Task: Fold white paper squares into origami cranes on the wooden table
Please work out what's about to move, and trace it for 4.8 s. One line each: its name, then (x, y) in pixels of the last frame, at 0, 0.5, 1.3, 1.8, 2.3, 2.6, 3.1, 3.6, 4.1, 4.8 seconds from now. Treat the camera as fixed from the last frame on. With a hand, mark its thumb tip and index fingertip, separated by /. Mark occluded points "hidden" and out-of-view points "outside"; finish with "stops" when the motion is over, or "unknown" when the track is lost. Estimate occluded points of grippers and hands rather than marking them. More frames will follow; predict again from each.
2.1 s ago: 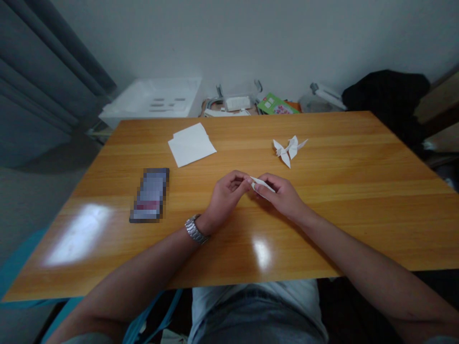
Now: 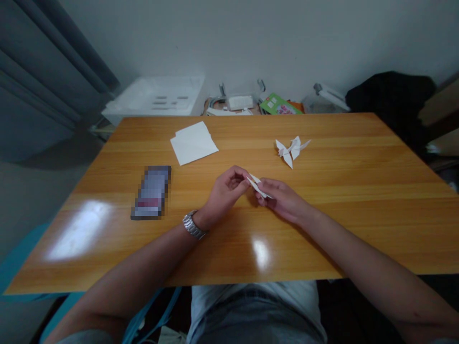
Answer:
white origami crane: (257, 186) (260, 183) (264, 184) (267, 183) (268, 183) (269, 183) (269, 184) (268, 183) (261, 185) (256, 178)
left hand: (252, 181)/(248, 180) (249, 183)/(246, 182) (253, 186)/(250, 188) (254, 186)/(252, 184) (255, 186)/(253, 186) (255, 187)/(254, 184) (256, 187)/(252, 181) (256, 186)/(252, 182) (252, 179)/(248, 180) (246, 173)/(245, 175)
right hand: (257, 185)/(257, 190) (258, 183)/(257, 190) (254, 187)/(256, 188) (256, 185)/(258, 185) (258, 185)/(258, 185) (258, 184)/(259, 183) (258, 184)/(260, 185) (258, 183)/(258, 185) (255, 186)/(255, 182) (258, 183)/(258, 178)

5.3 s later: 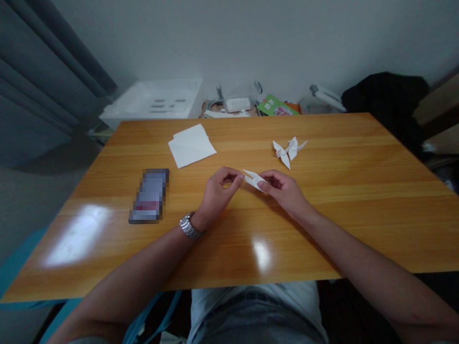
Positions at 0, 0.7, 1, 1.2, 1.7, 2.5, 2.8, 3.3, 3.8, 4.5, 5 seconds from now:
left hand: (245, 177)/(242, 179) (241, 176)/(239, 179) (238, 172)/(235, 178) (238, 173)/(235, 179) (233, 169)/(237, 173) (247, 179)/(244, 185) (247, 179)/(244, 184) (245, 177)/(242, 182) stops
right hand: (256, 184)/(257, 179) (257, 184)/(256, 177) (259, 180)/(266, 175) (258, 182)/(261, 180) (263, 179)/(262, 178) (260, 183)/(260, 181) (261, 181)/(263, 183) stops

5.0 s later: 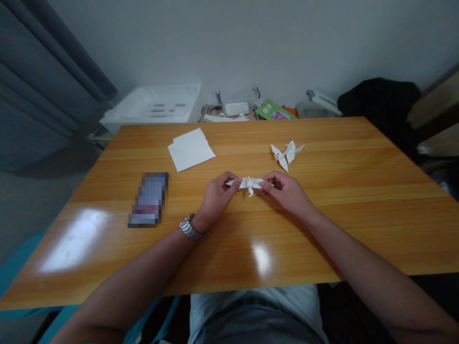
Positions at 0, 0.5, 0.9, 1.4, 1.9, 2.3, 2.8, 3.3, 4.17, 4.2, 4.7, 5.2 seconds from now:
white origami crane: (249, 183) (250, 187) (252, 193) (254, 196) (284, 162) (313, 150) (295, 161) stops
left hand: (241, 180)/(239, 184) (243, 182)/(243, 186) (247, 187)/(247, 189) (242, 180)/(244, 177) (237, 177)/(239, 177) (237, 178)/(239, 178) (237, 178)/(239, 179) (238, 178)/(240, 180) (239, 181)/(241, 185) (240, 181)/(241, 185) (226, 171)/(228, 168) (198, 164)/(194, 159)
right hand: (260, 183)/(262, 186) (261, 186)/(260, 177) (260, 192)/(252, 185) (260, 193)/(255, 193) (293, 161)/(294, 161) (320, 150)/(321, 150) (303, 161)/(304, 160) (308, 157)/(311, 151) (257, 194)/(251, 185) stops

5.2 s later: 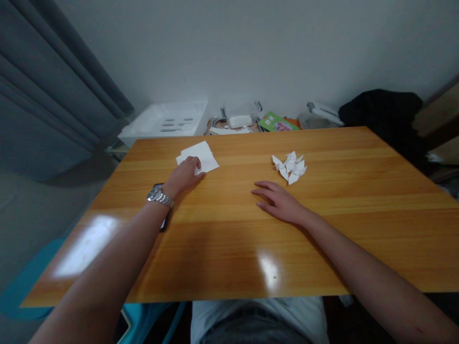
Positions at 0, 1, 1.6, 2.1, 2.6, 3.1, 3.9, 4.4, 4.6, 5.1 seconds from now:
white paper square: (202, 159) (199, 158) (198, 156) (196, 155) (215, 162) (240, 193) (245, 197) stops
left hand: (204, 174)/(200, 169) (198, 168)/(195, 172) (197, 163)/(195, 165) (198, 164)/(197, 167) (211, 174)/(213, 172) (240, 218)/(244, 213) (248, 201)/(242, 183) (244, 200)/(242, 182) stops
right hand: (259, 203)/(252, 194) (259, 203)/(252, 194) (260, 203)/(252, 194) (259, 203)/(253, 194) (261, 195)/(256, 189) (265, 189)/(259, 183) (258, 201)/(251, 190) (250, 195)/(248, 179) (246, 197)/(243, 180) (252, 197)/(255, 178)

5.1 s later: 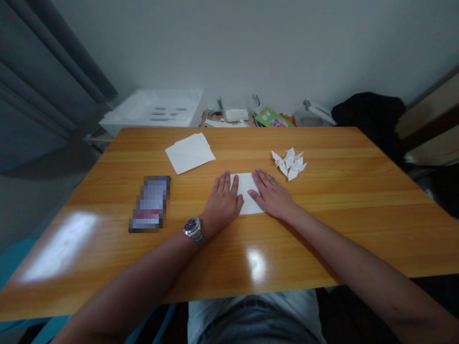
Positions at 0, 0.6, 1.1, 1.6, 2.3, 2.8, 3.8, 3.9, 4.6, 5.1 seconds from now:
white paper square: (244, 193) (244, 193) (245, 192) (244, 188) (246, 196) (247, 198) (248, 201) (248, 202) (250, 196) (251, 197)
left hand: (241, 196)/(238, 178) (244, 200)/(238, 177) (242, 213)/(241, 197) (241, 201)/(239, 199) (242, 195)/(240, 186) (242, 196)/(239, 186) (242, 197)/(239, 194) (242, 197)/(239, 195) (240, 189)/(239, 179) (240, 188)/(242, 185)
right hand: (249, 192)/(252, 173) (252, 192)/(255, 172) (252, 191)/(255, 173) (254, 200)/(249, 194) (256, 195)/(255, 195) (255, 197)/(253, 193) (255, 198)/(257, 195) (256, 197)/(257, 196) (257, 193)/(256, 189) (259, 190)/(257, 190)

